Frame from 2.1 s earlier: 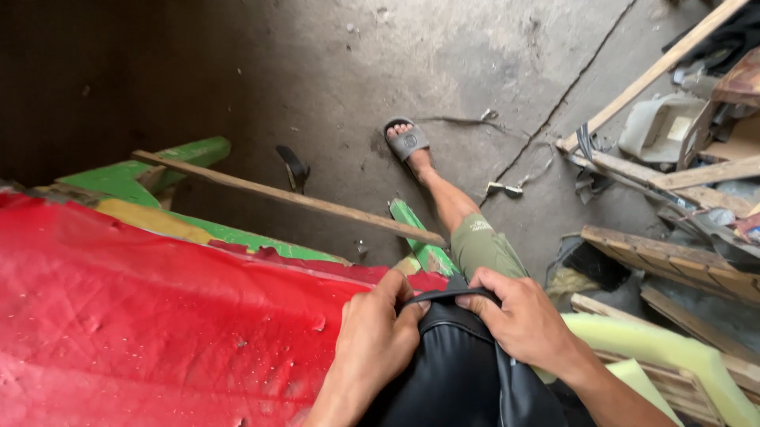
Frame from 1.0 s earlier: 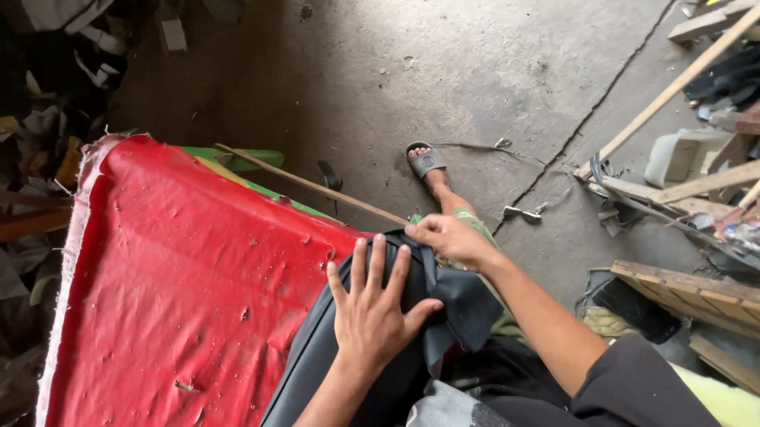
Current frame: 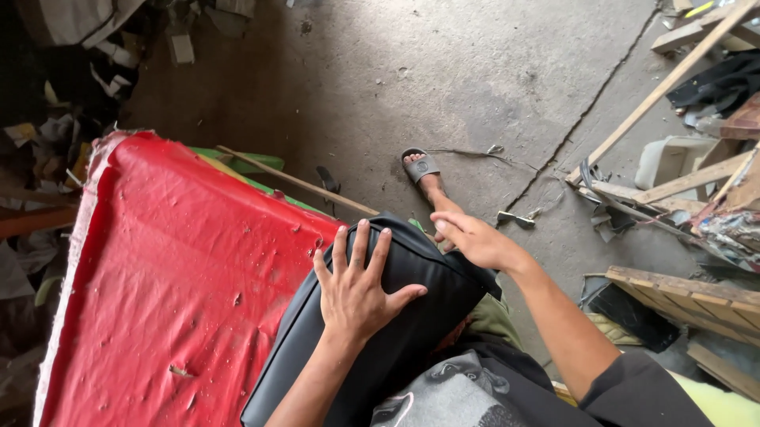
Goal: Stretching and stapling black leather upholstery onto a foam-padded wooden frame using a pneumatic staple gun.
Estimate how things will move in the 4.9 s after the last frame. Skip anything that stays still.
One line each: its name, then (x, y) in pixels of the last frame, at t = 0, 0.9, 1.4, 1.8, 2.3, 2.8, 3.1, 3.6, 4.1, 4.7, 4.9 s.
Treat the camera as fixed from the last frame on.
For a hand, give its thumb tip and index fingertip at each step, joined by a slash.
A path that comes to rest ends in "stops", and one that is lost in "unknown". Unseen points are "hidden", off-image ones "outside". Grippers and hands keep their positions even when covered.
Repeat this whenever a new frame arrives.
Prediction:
black leather padded wooden frame: (368, 320) (352, 328) (368, 319) (343, 346) (342, 337) (339, 318) (341, 325) (347, 333) (363, 317) outside outside
left hand: (423, 290)/(385, 231) (424, 289)/(384, 230) outside (380, 321)/(304, 324) (422, 276)/(354, 235) (425, 267)/(358, 227) (426, 265)/(357, 226) (426, 265)/(359, 228) (419, 268)/(318, 239) outside outside
right hand: (437, 233)/(427, 229) (403, 224)/(396, 250) (409, 215)/(430, 237) (398, 223)/(404, 240) (393, 233)/(385, 248) (352, 221)/(377, 232) (362, 220)/(378, 241) (390, 243)/(390, 252) (384, 248)/(373, 250) outside outside

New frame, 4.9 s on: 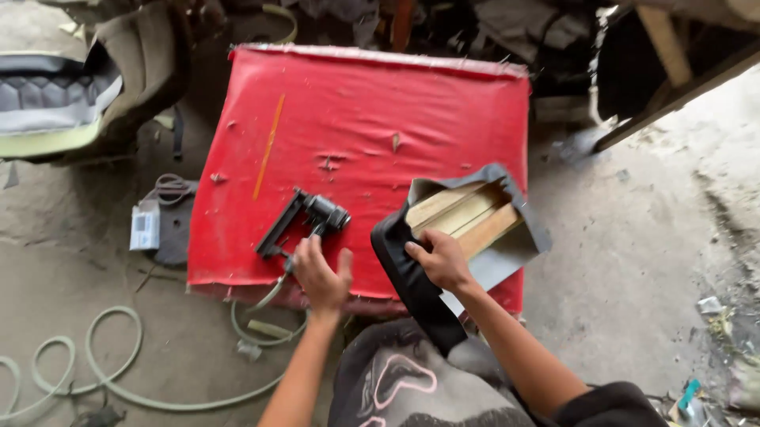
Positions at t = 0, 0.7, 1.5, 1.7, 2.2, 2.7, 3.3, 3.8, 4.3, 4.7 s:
black leather padded wooden frame: (457, 243) (480, 227) (480, 222) (477, 226) (471, 225) (478, 230) (486, 223) (494, 219) (503, 226) (504, 223)
pneumatic staple gun: (302, 228) (356, 267) (392, 290) (358, 288) (313, 253) (320, 260) (320, 260) (316, 253) (337, 267) (404, 270)
left hand: (353, 257)/(322, 236) (330, 299)/(332, 295) (375, 317)/(374, 317) (355, 312)/(348, 307) (372, 259)/(362, 239) (419, 270)/(412, 233) (433, 271)/(416, 233) (339, 272)/(316, 239) (341, 287)/(337, 288) (399, 285)/(394, 283)
right hand: (410, 243)/(422, 251) (396, 255)/(407, 255) (395, 256)/(404, 254) (395, 246)/(407, 246) (423, 240)/(428, 258) (444, 239)/(446, 265) (448, 243)/(447, 261) (417, 251)/(434, 268) stops

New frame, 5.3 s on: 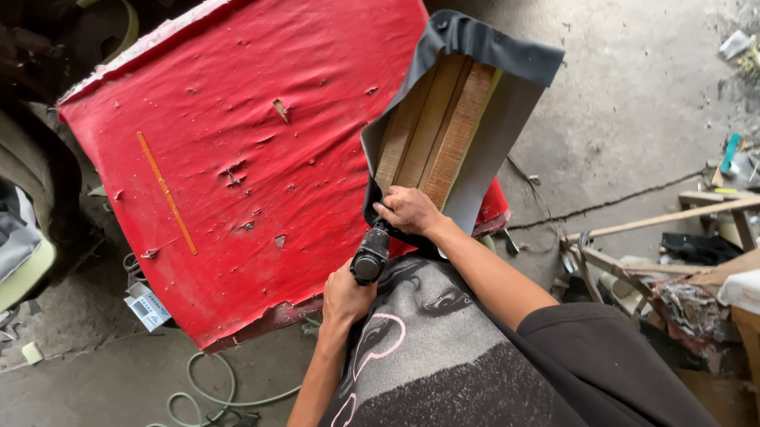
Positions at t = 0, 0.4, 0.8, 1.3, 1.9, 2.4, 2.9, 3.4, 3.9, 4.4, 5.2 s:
black leather padded wooden frame: (445, 128) (442, 126) (449, 160) (447, 206) (456, 184) (452, 176) (436, 180) (502, 174) (516, 177) (511, 151) (391, 135)
pneumatic staple gun: (370, 255) (302, 246) (307, 250) stops
left hand: (371, 278)/(366, 274) (332, 260)/(303, 242) (390, 204)/(411, 202) (365, 214)/(349, 193) (386, 224)/(362, 233) (401, 218)/(373, 231) (387, 202)/(359, 202) (500, 231)/(448, 194) (518, 233)/(471, 178) (492, 244)/(410, 190) (459, 208)/(455, 176)
right hand: (376, 207)/(394, 211) (400, 186)/(420, 202) (456, 172)/(456, 178) (480, 257)/(490, 237) (523, 113)/(531, 118) (434, 191)/(433, 154) (450, 187)/(439, 159) (533, 196)/(493, 136) (525, 213)/(489, 159) (537, 132)/(531, 85) (484, 121)/(489, 113)

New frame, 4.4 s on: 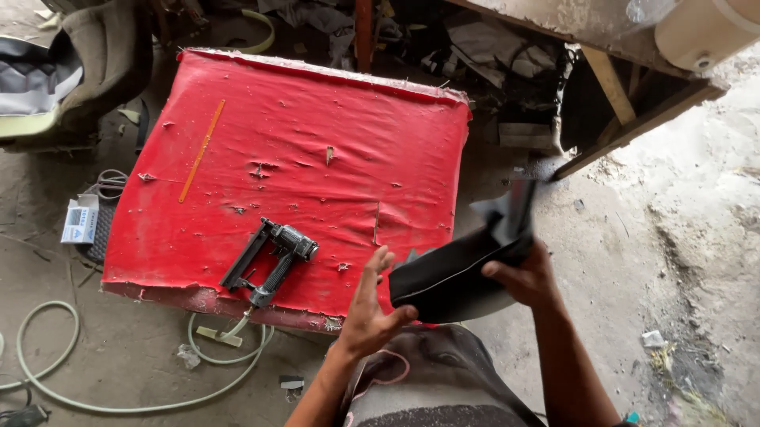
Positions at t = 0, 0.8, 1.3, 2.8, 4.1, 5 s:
black leather padded wooden frame: (463, 270) (390, 221) (380, 237) (414, 249) (411, 247) (400, 241)
pneumatic staple gun: (270, 260) (270, 260) (270, 260) (299, 235) (284, 266) (262, 246)
left hand: (419, 311)/(387, 248) (404, 301)/(416, 275) (345, 279)/(319, 278) (278, 246)/(278, 249) (270, 273)/(274, 264) (374, 273)/(364, 267)
right hand: (485, 267)/(495, 238) (456, 256)/(462, 255) (416, 264)/(437, 235) (338, 241)/(346, 254) (340, 229)/(348, 243) (388, 272)/(399, 249)

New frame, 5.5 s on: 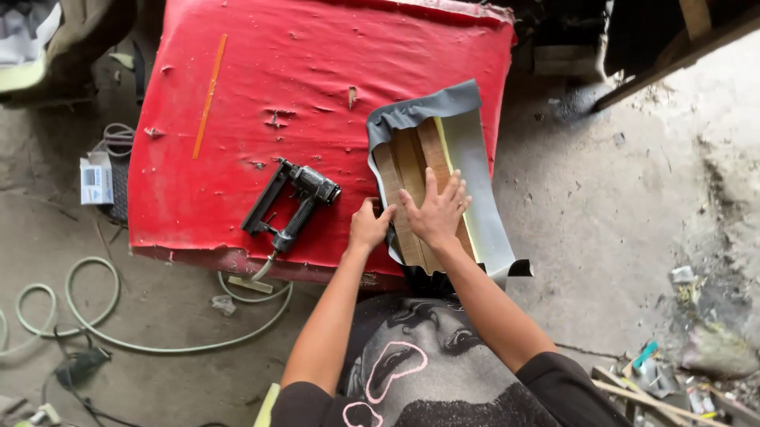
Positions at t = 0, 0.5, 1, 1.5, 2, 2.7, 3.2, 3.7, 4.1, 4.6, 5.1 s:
black leather padded wooden frame: (433, 190) (433, 190) (435, 186) (444, 182) (437, 201) (430, 218) (427, 215) (424, 222) (428, 219) stops
pneumatic staple gun: (292, 204) (292, 204) (292, 204) (292, 204) (292, 204) (292, 204) (292, 204) (292, 204) (292, 199) (332, 266) (357, 250)
left hand: (392, 207)/(378, 207) (376, 213)/(369, 221) (374, 215)/(367, 234) (403, 193)/(392, 206) (416, 202)/(418, 174) (433, 200)/(430, 200) (426, 205)/(422, 206) (344, 175)/(339, 164) (297, 229)/(290, 192) (326, 293)/(327, 289) (349, 280)/(350, 285)
right hand: (400, 195)/(430, 173) (407, 177)/(431, 170) (406, 186)/(422, 175) (412, 213)/(422, 189) (421, 225)/(429, 233) (434, 216)/(442, 237) (426, 221)/(434, 239) (421, 222)/(425, 238) (422, 225)/(426, 241) (388, 229)/(403, 246) (392, 227)/(405, 246)

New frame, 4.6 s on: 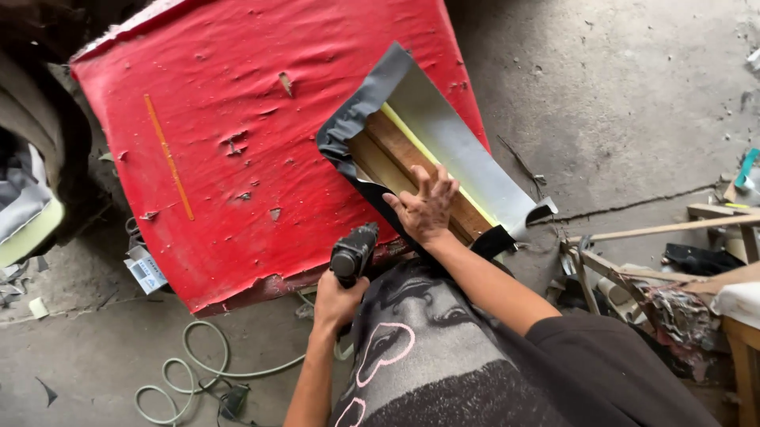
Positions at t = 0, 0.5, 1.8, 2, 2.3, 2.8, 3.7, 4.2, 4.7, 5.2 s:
black leather padded wooden frame: (422, 166) (423, 162) (435, 174) (434, 166) (436, 162) (431, 160) (430, 170) (455, 151) stops
pneumatic staple gun: (353, 254) (365, 229) (310, 219) (310, 219) (310, 219) (310, 219) (314, 224) (321, 215) (365, 206) (358, 239)
left hand: (359, 281)/(358, 276) (371, 261)/(373, 266) (376, 148)/(367, 119) (381, 143)/(372, 116) (389, 169)/(392, 117) (388, 160)/(381, 111) (330, 175)/(309, 174) (340, 238)/(316, 223) (377, 240)/(379, 236) (373, 274)/(378, 273)
right hand: (385, 193)/(409, 201) (387, 190)/(411, 201) (423, 144)/(420, 146) (408, 129)/(418, 149) (410, 127)/(416, 142) (407, 132)/(415, 146) (389, 152)/(398, 159) (373, 165)/(392, 158) (373, 166)/(393, 159) (400, 192)/(419, 173)

